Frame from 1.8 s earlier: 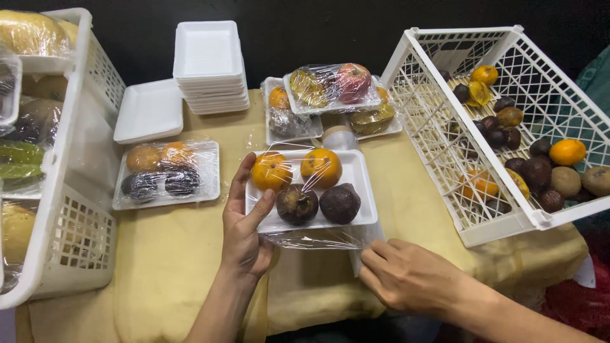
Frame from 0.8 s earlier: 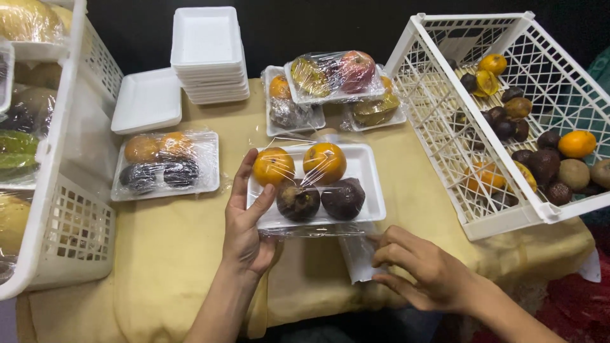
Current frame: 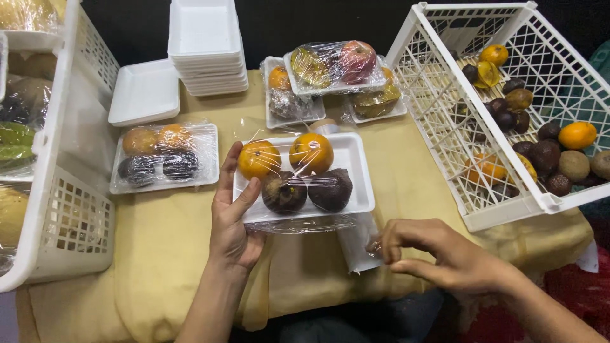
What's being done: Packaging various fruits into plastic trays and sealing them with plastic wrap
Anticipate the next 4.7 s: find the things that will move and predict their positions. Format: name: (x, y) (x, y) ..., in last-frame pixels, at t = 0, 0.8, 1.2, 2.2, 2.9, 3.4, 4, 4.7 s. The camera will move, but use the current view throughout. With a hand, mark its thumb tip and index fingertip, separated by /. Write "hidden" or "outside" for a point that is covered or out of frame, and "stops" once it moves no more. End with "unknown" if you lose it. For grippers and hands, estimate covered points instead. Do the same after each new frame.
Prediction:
white foam tray with two oranges and two dark fruits: (303, 178) (310, 164) (308, 160) (282, 157) (339, 137) (347, 126) (344, 156) (335, 157)
roll of plastic wrap: (347, 205) (347, 205) (360, 209) (408, 189) (327, 209) (313, 212) (301, 232) (301, 232)
left hand: (260, 181)/(239, 143) (243, 168)/(219, 126) (236, 170)/(208, 122) (193, 178)/(164, 123) (235, 158)/(198, 90) (226, 154)/(185, 79) (254, 170)/(219, 97) (249, 161)/(275, 125)
right hand: (391, 266)/(393, 266) (367, 212)/(359, 189) (374, 194)/(368, 157) (419, 171)/(394, 140) (332, 185)/(331, 169) (364, 196)/(369, 215) (527, 118)/(399, 113) (419, 153)/(361, 138)

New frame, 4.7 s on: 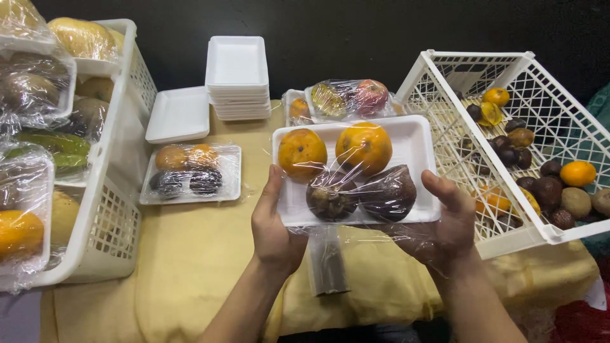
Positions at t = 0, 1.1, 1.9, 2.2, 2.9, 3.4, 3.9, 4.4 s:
white foam tray with two oranges and two dark fruits: (356, 172) (352, 174) (419, 197) (437, 197) (393, 206) (370, 218) stops
roll of plastic wrap: (325, 232) (319, 227) (287, 199) (301, 202) (276, 187) (277, 198) stops
left hand: (278, 174)/(301, 145) (314, 231)/(282, 191) (290, 197)/(256, 166) (304, 202)/(272, 171) (276, 188)/(249, 154) (287, 192)/(261, 165) (293, 193)/(264, 164) (294, 193)/(266, 164)
right hand: (427, 173)/(376, 159) (418, 186)/(386, 164) (473, 198)/(462, 195) (499, 199)/(475, 191) (439, 209)/(421, 207) (405, 207)/(411, 187) (299, 247)/(301, 251) (300, 254)/(309, 256)

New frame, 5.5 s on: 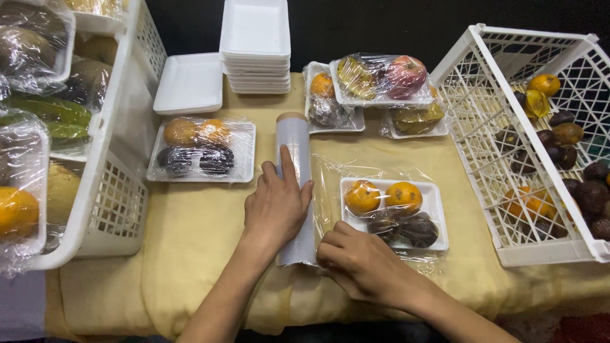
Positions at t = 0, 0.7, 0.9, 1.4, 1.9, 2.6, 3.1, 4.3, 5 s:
roll of plastic wrap: (295, 189) (283, 187) (287, 186) (340, 164) (368, 164) (430, 170) (440, 176) (430, 174) (429, 171)
left hand: (311, 184)/(282, 149) (295, 186)/(262, 139) (298, 177)/(275, 127) (350, 150)/(309, 101) (353, 257)/(336, 181) (357, 213)/(349, 179) (403, 247)/(389, 213) (377, 243)/(378, 248) (355, 236)/(362, 247)
right hand: (322, 263)/(331, 266) (316, 266)/(312, 258) (326, 268)/(316, 263) (388, 147)/(354, 145) (367, 156)/(355, 162) (435, 180)/(419, 165) (449, 178)/(429, 176) (436, 181)/(419, 170) (424, 186)/(421, 163)

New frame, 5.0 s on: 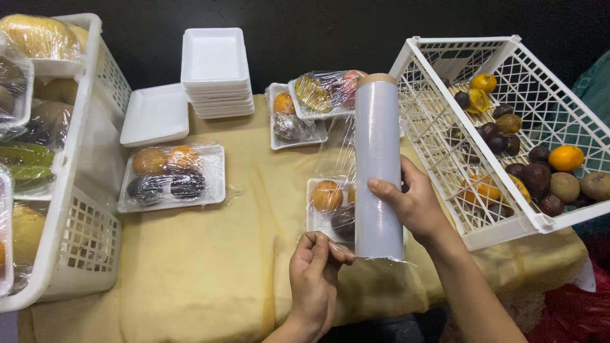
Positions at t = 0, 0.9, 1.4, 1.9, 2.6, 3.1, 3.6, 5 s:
white foam tray with two oranges and two dark fruits: (351, 212) (351, 212) (351, 212) (351, 212) (351, 212) (357, 209) (371, 207) (275, 218)
roll of plastic wrap: (378, 168) (362, 159) (372, 163) (399, 171) (429, 188) (422, 198) (443, 198) (337, 200)
left hand: (322, 236)/(329, 246) (362, 271)/(371, 269) (337, 252)/(335, 230) (364, 235)/(365, 234) (366, 228)/(364, 204) (330, 201)/(306, 195) (346, 204)/(320, 195) (297, 206)/(284, 171)
right hand: (373, 181)/(373, 162) (354, 175)/(360, 155) (368, 174)/(367, 159) (397, 176)/(390, 164) (434, 193)/(435, 165) (416, 207)/(415, 201) (446, 203)/(437, 199) (334, 205)/(330, 201)

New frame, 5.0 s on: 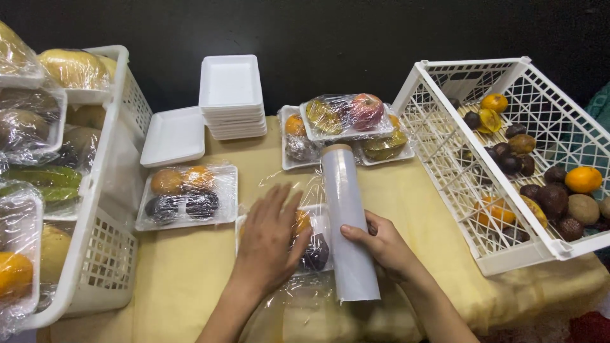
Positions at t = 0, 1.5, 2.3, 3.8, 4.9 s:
roll of plastic wrap: (348, 222) (406, 221) (407, 222) (403, 225) (402, 223)
left hand: (308, 229)/(296, 194) (332, 240)/(320, 195) (367, 226)/(393, 212) (414, 275)/(392, 240) (396, 277)/(397, 278)
right hand: (345, 228)/(341, 222) (403, 217)/(410, 186) (409, 219)/(411, 191) (406, 223)/(416, 195) (402, 223)/(411, 195)

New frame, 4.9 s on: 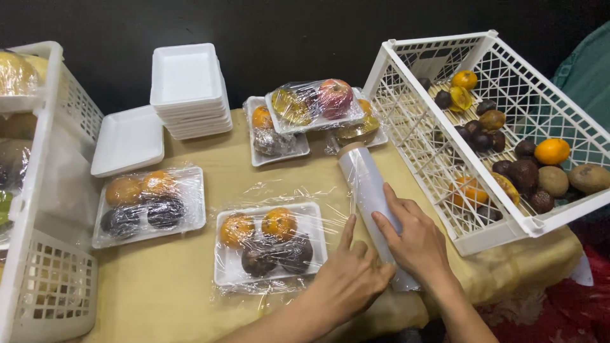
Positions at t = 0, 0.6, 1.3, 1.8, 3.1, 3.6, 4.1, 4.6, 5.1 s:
roll of plastic wrap: (377, 216) (382, 219) (387, 217) (389, 219) (382, 219) (424, 217) (433, 221) stops
left hand: (375, 273)/(376, 275) (375, 244)/(376, 237) (353, 179)/(352, 183) (351, 184)/(342, 158) (316, 134)/(318, 137) (339, 135)/(346, 127) (317, 168)/(301, 174) (325, 185)/(318, 188) (325, 175)/(313, 184)
right hand: (378, 217)/(385, 186) (379, 217)/(384, 183) (386, 215)/(383, 184) (384, 218)/(381, 187) (383, 217)/(381, 187) (420, 221)/(420, 185) (360, 214)/(357, 189) (346, 211)/(349, 216) (363, 226)/(367, 212)

